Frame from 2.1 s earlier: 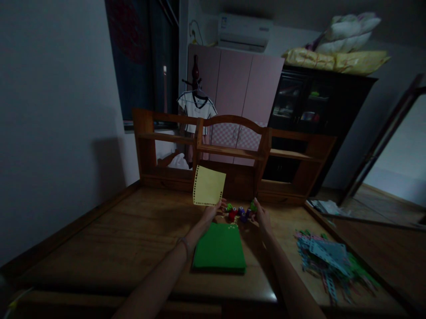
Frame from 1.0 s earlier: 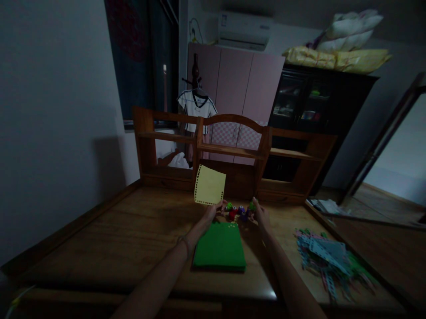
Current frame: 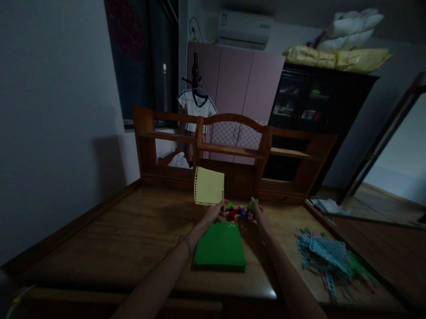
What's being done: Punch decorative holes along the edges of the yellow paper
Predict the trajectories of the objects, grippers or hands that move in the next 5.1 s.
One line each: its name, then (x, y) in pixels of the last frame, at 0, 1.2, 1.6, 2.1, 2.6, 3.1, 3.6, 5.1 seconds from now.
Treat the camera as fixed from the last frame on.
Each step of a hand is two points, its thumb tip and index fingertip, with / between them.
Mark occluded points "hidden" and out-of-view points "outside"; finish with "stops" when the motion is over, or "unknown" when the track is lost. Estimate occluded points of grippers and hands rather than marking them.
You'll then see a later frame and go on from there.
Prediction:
yellow paper sheet: (209, 187) (208, 189) (210, 189) (215, 186) (211, 187) (212, 187) (212, 187) (228, 189)
left hand: (226, 201)/(229, 204) (225, 201)/(230, 205) (226, 200)/(230, 203) (224, 200)/(229, 205) (228, 202)/(231, 205) (226, 201)/(231, 204) (226, 202)/(232, 204) (233, 211)/(233, 219)
right hand: (254, 202)/(251, 211) (253, 202)/(251, 211) (253, 202)/(251, 211) (252, 202)/(250, 211) (251, 203)/(250, 211) (251, 202)/(250, 212) (250, 203)/(249, 211) (253, 200)/(247, 202)

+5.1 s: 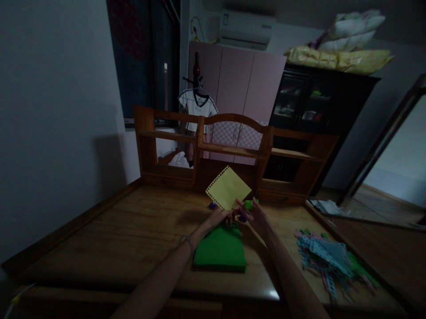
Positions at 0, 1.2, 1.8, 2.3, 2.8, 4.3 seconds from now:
yellow paper sheet: (228, 189) (216, 179) (220, 182) (220, 183) (226, 184) (201, 177)
green craft punch: (249, 205) (260, 202) (256, 201) stops
left hand: (233, 211)/(233, 219) (217, 194)/(221, 201) (215, 195)/(218, 203) (215, 195)/(218, 204) (219, 196)/(220, 206) (205, 192)/(208, 200)
right hand: (253, 200)/(248, 202) (266, 199)/(259, 201) (246, 206)/(246, 206) (241, 210)/(241, 214) (257, 202)/(252, 212) (250, 181)/(245, 174)

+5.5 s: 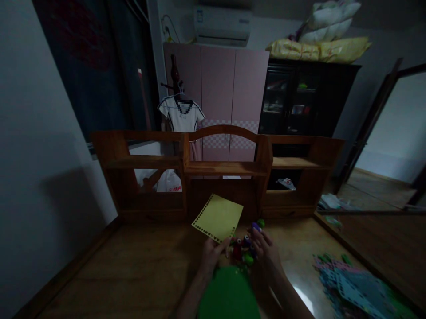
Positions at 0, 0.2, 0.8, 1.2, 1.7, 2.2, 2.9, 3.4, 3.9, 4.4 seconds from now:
yellow paper sheet: (218, 219) (234, 228) (215, 223) (210, 220) (216, 224) (219, 223) (223, 224) (227, 227) (230, 229) (231, 230)
purple craft punch: hidden (258, 229) (253, 234) (254, 240) (248, 243) (244, 243) (241, 246) stops
left hand: (230, 238)/(230, 238) (238, 246)/(238, 240) (215, 237)/(217, 255) (223, 242)/(227, 250) (224, 244)/(229, 257) (225, 245)/(227, 263) (227, 245)/(229, 267) (230, 247)/(231, 268) (232, 251)/(231, 275) (232, 252)/(230, 276)

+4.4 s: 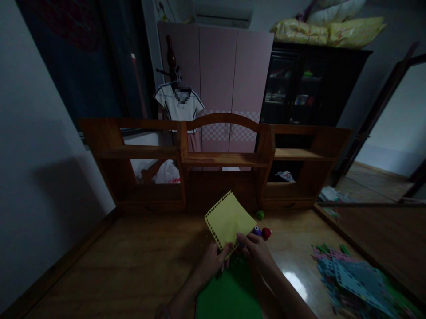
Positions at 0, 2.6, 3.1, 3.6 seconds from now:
left hand: (231, 242)/(229, 265) (234, 243)/(231, 238) stops

